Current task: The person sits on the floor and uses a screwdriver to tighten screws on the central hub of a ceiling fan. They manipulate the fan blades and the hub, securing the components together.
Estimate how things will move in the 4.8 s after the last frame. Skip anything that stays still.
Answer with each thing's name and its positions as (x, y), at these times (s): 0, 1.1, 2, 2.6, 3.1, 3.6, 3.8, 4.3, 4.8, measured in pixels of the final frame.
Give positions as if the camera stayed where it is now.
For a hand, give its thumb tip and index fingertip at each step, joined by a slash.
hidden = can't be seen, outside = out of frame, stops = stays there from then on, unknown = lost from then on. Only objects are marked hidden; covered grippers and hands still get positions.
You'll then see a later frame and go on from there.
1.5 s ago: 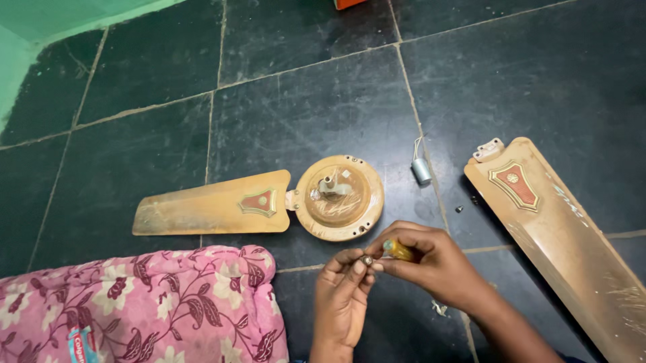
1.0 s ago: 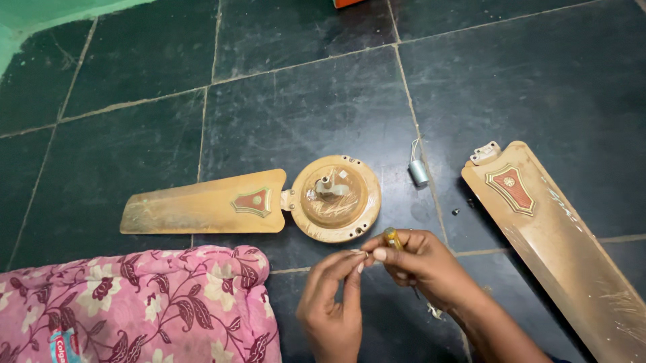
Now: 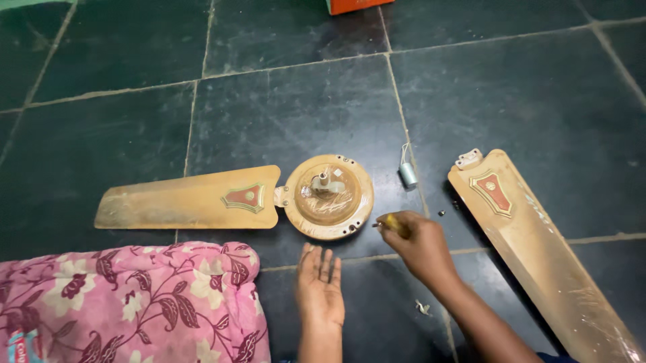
yellow-handled screwdriver: (397, 226) hidden (389, 199) (370, 204) (363, 211) (362, 212) (363, 213) (358, 214) (357, 220)
small metal screw: (376, 225) hidden (346, 226) stops
left hand: (308, 253)/(307, 243) (288, 249)/(305, 232) (343, 245)/(330, 236) (371, 261)/(347, 229) (372, 258)/(349, 227) (373, 260)/(349, 226) (373, 260)/(349, 227) (372, 259)/(349, 227) (346, 246)/(331, 229)
right hand: (386, 231)/(385, 221) (351, 234)/(352, 231) (393, 199)/(398, 186) (375, 210)/(379, 194) (369, 219)/(370, 200) (370, 218)/(369, 200) (368, 220)/(368, 201) (368, 221)/(357, 199) (358, 230)/(360, 212)

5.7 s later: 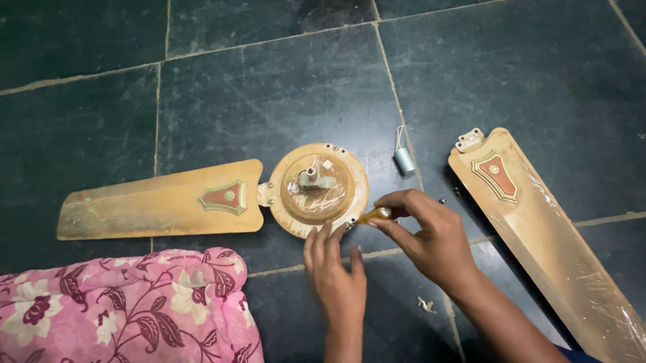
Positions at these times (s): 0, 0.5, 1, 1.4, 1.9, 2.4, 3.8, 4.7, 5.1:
yellow-handled screwdriver: (371, 216) (364, 220) (361, 226) (351, 239) (349, 244) (354, 231) (346, 239) stops
left hand: (355, 250)/(340, 227) (355, 251)/(334, 228) (351, 244)/(336, 221) (348, 252)/(343, 233) (339, 257)/(337, 232) (356, 251)/(323, 211) (341, 254)/(335, 235) (359, 254)/(326, 214) (346, 242)/(345, 226)
right hand: (374, 223)/(381, 203) (363, 228)/(371, 211) (356, 236)/(372, 219) (342, 260)/(356, 228) (340, 262)/(353, 236) (351, 249)/(361, 229) (339, 259)/(352, 231) (346, 238)/(379, 248) (361, 234)/(359, 221)

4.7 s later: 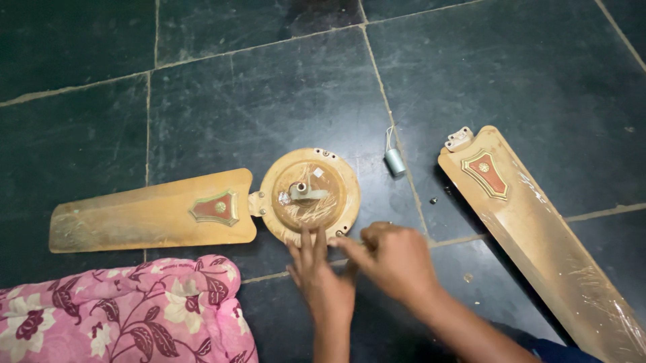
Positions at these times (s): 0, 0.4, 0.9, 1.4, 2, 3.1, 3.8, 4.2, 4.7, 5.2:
yellow-handled screwdriver: (338, 245) (338, 245) (349, 237) (338, 250) (327, 263) (334, 254) (340, 253) stops
left hand: (354, 259)/(319, 220) (339, 248)/(338, 232) (339, 255)/(319, 229) (353, 259)/(342, 240) (326, 271)/(322, 258) (324, 273)/(336, 251) (360, 259)/(335, 237) (344, 254)/(332, 250) (351, 265)/(345, 248) (331, 271)/(337, 242)
right hand: (339, 244)/(372, 253) (351, 242)/(349, 228) (339, 243)/(362, 231) (342, 250)/(367, 260) (386, 231)/(388, 228) (374, 228)/(370, 219) (352, 255)/(344, 239) (350, 255)/(348, 242) (382, 219)/(371, 196) (369, 236)/(356, 217)

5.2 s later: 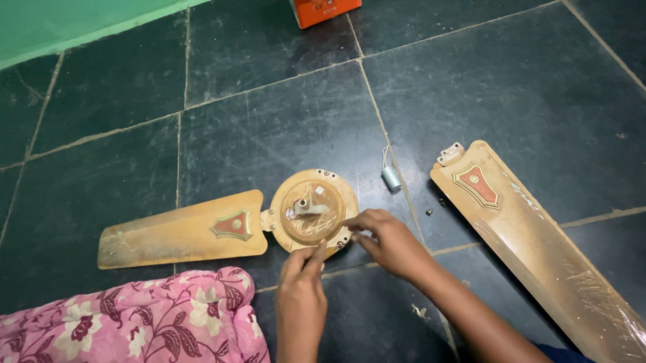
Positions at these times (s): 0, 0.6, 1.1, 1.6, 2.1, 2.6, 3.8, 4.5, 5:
yellow-handled screwdriver: (329, 252) (328, 251) (328, 250) (336, 252) (333, 247) (380, 210) (350, 234) hidden hidden
left hand: (318, 268)/(323, 242) (332, 252)/(319, 254) (326, 254)/(317, 253) (330, 256)/(323, 249) (327, 262)/(321, 246) (339, 267)/(307, 234) (329, 256)/(306, 242) (309, 258)/(306, 241) (310, 252)/(318, 252)
right hand: (354, 239)/(343, 223) (340, 254)/(339, 242) (353, 236)/(350, 218) (370, 236)/(360, 224) (354, 256)/(340, 226) (376, 219)/(377, 201) (352, 239)/(349, 224) (354, 245)/(358, 246) (346, 259)/(355, 258)

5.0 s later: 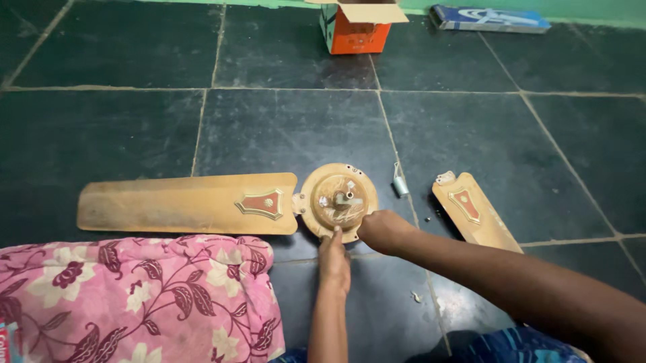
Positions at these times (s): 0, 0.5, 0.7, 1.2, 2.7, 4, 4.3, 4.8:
yellow-handled screwdriver: hidden hidden hidden hidden (402, 210) (429, 193) (416, 194) (396, 199)
tan ceiling fan hub with one attached blade: (338, 203) (336, 201) (338, 201) (341, 203) (338, 197) (317, 192) (318, 192) (330, 196)
left hand: (337, 228)/(342, 229) (334, 226)/(336, 230) (334, 225)/(334, 233) (332, 232)/(326, 222) (325, 236)/(313, 227) (313, 169)/(301, 176) (318, 172)/(307, 173) (329, 192)/(326, 189)
right hand: (369, 235)/(375, 236) (372, 225)/(370, 225) (372, 223)/(372, 221) (369, 231)/(367, 227) (411, 233)/(405, 209) (430, 199)/(424, 184) (419, 202)/(413, 188) (401, 206)/(394, 193)

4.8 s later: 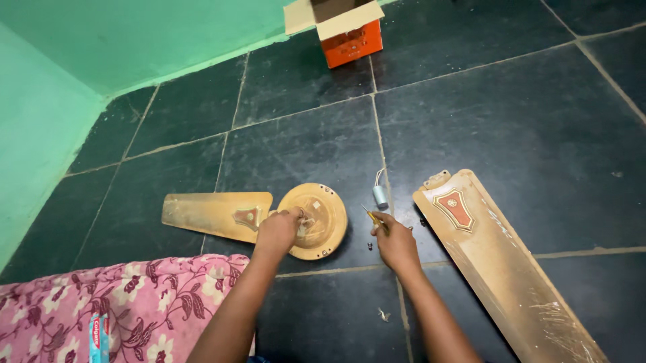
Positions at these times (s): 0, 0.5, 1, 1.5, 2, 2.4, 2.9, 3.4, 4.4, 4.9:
yellow-handled screwdriver: (376, 220) (374, 222) (357, 231) (360, 236) hidden hidden hidden hidden hidden hidden
tan ceiling fan hub with one attached blade: (311, 221) (321, 234) (324, 236) (328, 232) (327, 228) (327, 227) (328, 230) (330, 229) stops
left hand: (299, 220)/(299, 217) (304, 233)/(309, 230) (309, 236)/(309, 231) (311, 221)/(311, 218) (317, 218)/(310, 213) (324, 214)/(316, 209) (330, 215)/(323, 203) (332, 213)/(327, 206) stops
right hand: (379, 229)/(375, 214) (376, 231)/(374, 212) (363, 242)/(358, 227) (367, 247)/(361, 234) (351, 265)/(354, 249) (353, 261)/(357, 249) (362, 259)/(364, 243) (360, 265)/(363, 253) stops

